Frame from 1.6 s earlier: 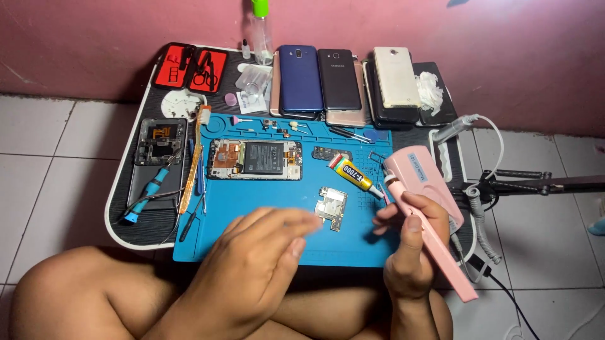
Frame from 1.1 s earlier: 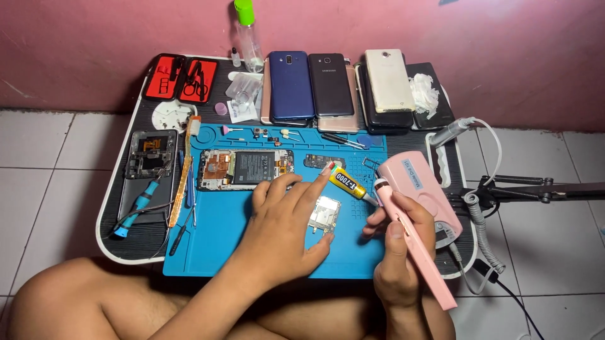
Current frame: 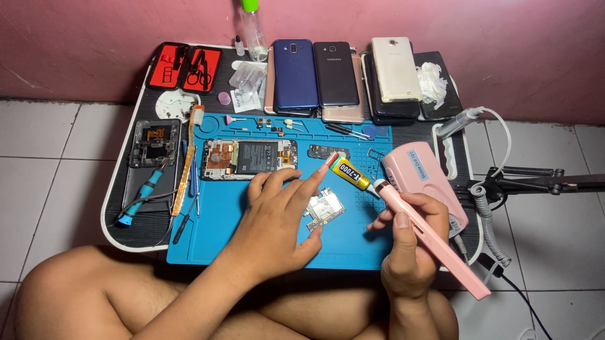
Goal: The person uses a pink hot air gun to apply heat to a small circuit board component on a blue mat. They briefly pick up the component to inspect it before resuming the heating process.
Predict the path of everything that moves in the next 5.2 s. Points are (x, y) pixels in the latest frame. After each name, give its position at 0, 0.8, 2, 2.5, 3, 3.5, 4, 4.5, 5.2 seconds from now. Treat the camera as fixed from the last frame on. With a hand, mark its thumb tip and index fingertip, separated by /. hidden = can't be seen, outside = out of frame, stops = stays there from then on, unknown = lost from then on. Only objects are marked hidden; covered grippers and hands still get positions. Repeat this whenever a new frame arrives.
pink pen-shaped heating tool: (430, 240) (422, 238) (425, 240) (425, 241) (428, 239) (408, 252) (352, 227) (353, 221) (386, 234)
small circuit board with silver shields: (323, 209) (319, 214) (312, 213) (311, 214) (315, 219) (308, 211) (297, 207) (298, 208) (304, 202)
left hand: (317, 231)/(325, 167) (314, 231)/(317, 169) (309, 237)/(315, 177) (294, 237)/(323, 185) (298, 238)/(328, 185) (294, 231)/(309, 173) (288, 219)/(294, 167) (278, 219)/(285, 159) (300, 219)/(305, 177)
right hand: (401, 214)/(404, 199) (394, 212)/(395, 194) (400, 221)/(392, 197) (398, 223)/(391, 199) (402, 220)/(395, 197) (385, 226)/(393, 199) (317, 238)/(337, 216) (319, 237)/(341, 212) (362, 228)/(375, 207)

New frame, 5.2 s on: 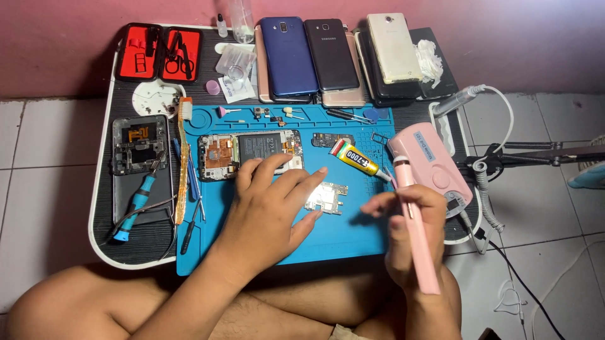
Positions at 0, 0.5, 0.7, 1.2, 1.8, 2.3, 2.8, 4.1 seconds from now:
pink pen-shaped heating tool: (415, 223) (416, 241) (412, 240) (414, 247) (408, 234) (388, 237) stops
small circuit board with silver shields: (325, 197) (325, 199) (324, 196) (322, 194) (321, 189) (321, 189) (321, 189) (324, 183)
left hand: (319, 214)/(323, 171) (326, 224)/(327, 183) (322, 219)/(328, 175) (323, 217)/(322, 165) (318, 213)/(322, 180) (320, 212)/(322, 180) stops
right hand: (393, 220)/(397, 196) (392, 224)/(395, 206) (387, 223)/(388, 206) (393, 232)/(389, 209) (373, 216)/(361, 207) (369, 232)/(349, 211) stops

